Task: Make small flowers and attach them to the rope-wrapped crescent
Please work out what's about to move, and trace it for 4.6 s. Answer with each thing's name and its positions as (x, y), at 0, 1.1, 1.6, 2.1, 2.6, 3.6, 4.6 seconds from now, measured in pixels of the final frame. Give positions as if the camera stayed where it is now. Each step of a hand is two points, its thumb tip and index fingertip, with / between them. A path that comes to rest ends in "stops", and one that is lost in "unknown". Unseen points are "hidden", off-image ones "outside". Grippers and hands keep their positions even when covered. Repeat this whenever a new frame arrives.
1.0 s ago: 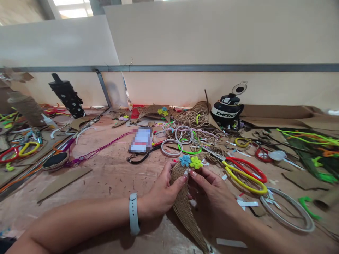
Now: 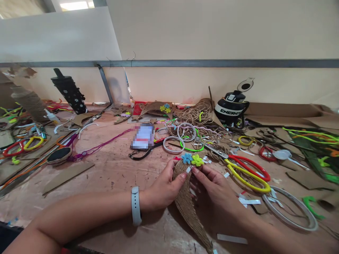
left hand: (193, 171)/(188, 164) (189, 176)/(190, 158) (188, 179)/(192, 159) (190, 179)/(192, 160) (189, 180)/(191, 160) (191, 175)/(192, 161) (193, 170)/(190, 162)
right hand: (193, 167)/(190, 171) (198, 174)/(192, 171) (197, 174)/(191, 173) (198, 173)/(192, 172) (195, 174)/(192, 173) (196, 173)/(191, 174) (196, 180)/(193, 182)

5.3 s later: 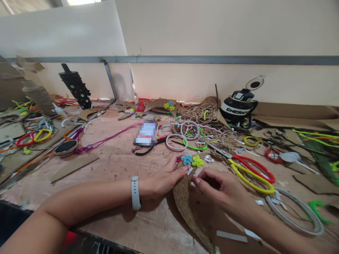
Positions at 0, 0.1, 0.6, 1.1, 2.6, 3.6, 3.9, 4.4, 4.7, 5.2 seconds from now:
rope-wrapped crescent with blue and yellow flowers: (182, 200) (184, 200) (189, 201) (190, 202) (187, 205) stops
left hand: (192, 170)/(191, 159) (191, 178)/(189, 156) (190, 188)/(196, 160) (190, 188)/(197, 164) (195, 178)/(197, 168) (196, 179)/(196, 168) (198, 179)/(198, 168) (197, 179)/(197, 164) (197, 180)/(198, 164) (197, 180)/(198, 160)
right hand: (195, 178)/(198, 190) (197, 175)/(197, 184) (197, 175)/(193, 176) (197, 174)/(194, 177) (197, 176)/(194, 180) stops

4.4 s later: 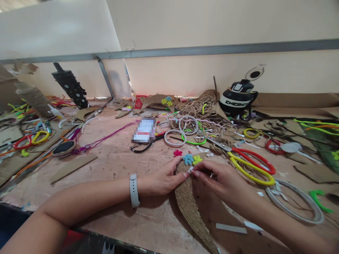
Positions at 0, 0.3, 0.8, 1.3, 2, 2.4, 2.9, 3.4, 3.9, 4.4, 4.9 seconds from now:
rope-wrapped crescent with blue and yellow flowers: (186, 200) (187, 201) (187, 201) (187, 200) (187, 200) (187, 200) (187, 201) (186, 201) (186, 202) (190, 205) (191, 212)
left hand: (195, 174)/(196, 159) (195, 175)/(197, 158) (195, 175)/(196, 155) (194, 175)/(195, 157) (195, 175)/(194, 157) (195, 175)/(194, 158) (196, 175)/(196, 159) (196, 176)/(197, 159) (195, 176)/(195, 159) (195, 183)/(200, 153) (193, 189)/(201, 160)
right hand: (194, 171)/(192, 175) (195, 172)/(193, 175) (194, 171)/(193, 175) (193, 171)/(193, 176) (194, 172)/(194, 177) (196, 172)/(195, 178) (196, 173)/(195, 180) (194, 173)/(193, 177) (197, 175)/(194, 178) (201, 183)/(204, 189) (205, 184)/(205, 188)

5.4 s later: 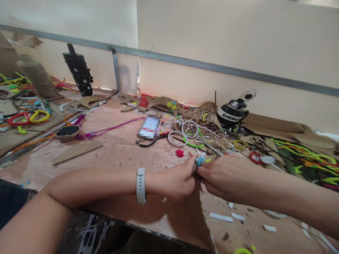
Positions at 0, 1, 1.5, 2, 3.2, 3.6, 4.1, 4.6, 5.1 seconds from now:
rope-wrapped crescent with blue and yellow flowers: (194, 201) (191, 199) (188, 195) (187, 189) (175, 186) (172, 188) (177, 191) (176, 190) (175, 188)
small red flower: (180, 152) (180, 152) (180, 152) (180, 152) (184, 156) (186, 158) (192, 179) stops
left hand: (198, 180)/(207, 167) (202, 179)/(203, 167) (203, 180)/(201, 164) (204, 175)/(202, 165) unknown
right hand: (205, 179)/(207, 182) (223, 169)/(230, 178) (230, 171)/(240, 181) (219, 160)/(213, 162) (208, 174)/(216, 184) (207, 176)/(217, 186) (201, 182)/(195, 185) (202, 181)/(199, 181) (199, 183)/(195, 183)

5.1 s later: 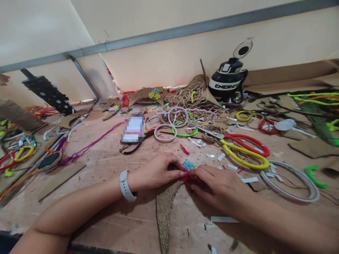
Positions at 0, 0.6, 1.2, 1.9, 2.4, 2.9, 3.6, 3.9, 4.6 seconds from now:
rope-wrapped crescent with blue and yellow flowers: (165, 195) (168, 193) (160, 184) (164, 178) (159, 181) (159, 181) (164, 178) (171, 178) (172, 167)
left hand: (187, 175)/(185, 175) (184, 167)/(181, 169) (182, 168)/(178, 173) (183, 169)/(177, 172) (184, 180)/(182, 172) (183, 180)/(184, 174) (184, 181)/(178, 176) (185, 183)/(184, 170) (192, 212)/(196, 173)
right hand: (193, 181)/(191, 181) (196, 178)/(193, 165) (195, 181)/(201, 176) (192, 183)/(200, 180) (192, 183)/(201, 180) (192, 183)/(201, 182) (196, 175)/(201, 177) (195, 175)/(200, 176) (200, 176)/(205, 179)

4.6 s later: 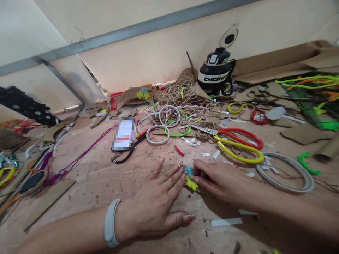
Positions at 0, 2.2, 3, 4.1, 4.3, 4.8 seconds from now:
rope-wrapped crescent with blue and yellow flowers: (167, 171) (135, 193) (154, 156) (142, 119) (142, 122) (145, 117)
small red flower: hidden hidden (169, 164) (161, 117) (161, 122) (165, 119)
left hand: (190, 222)/(191, 176) (198, 150)/(204, 134) (160, 171)/(159, 142) (160, 108)/(161, 114) (160, 120)/(161, 120) (160, 114)/(163, 113)
right hand: (196, 178)/(202, 180) (162, 192)/(153, 168) (170, 165)/(172, 151) (169, 114)/(176, 123) (168, 118)/(172, 127) (168, 111)/(169, 120)

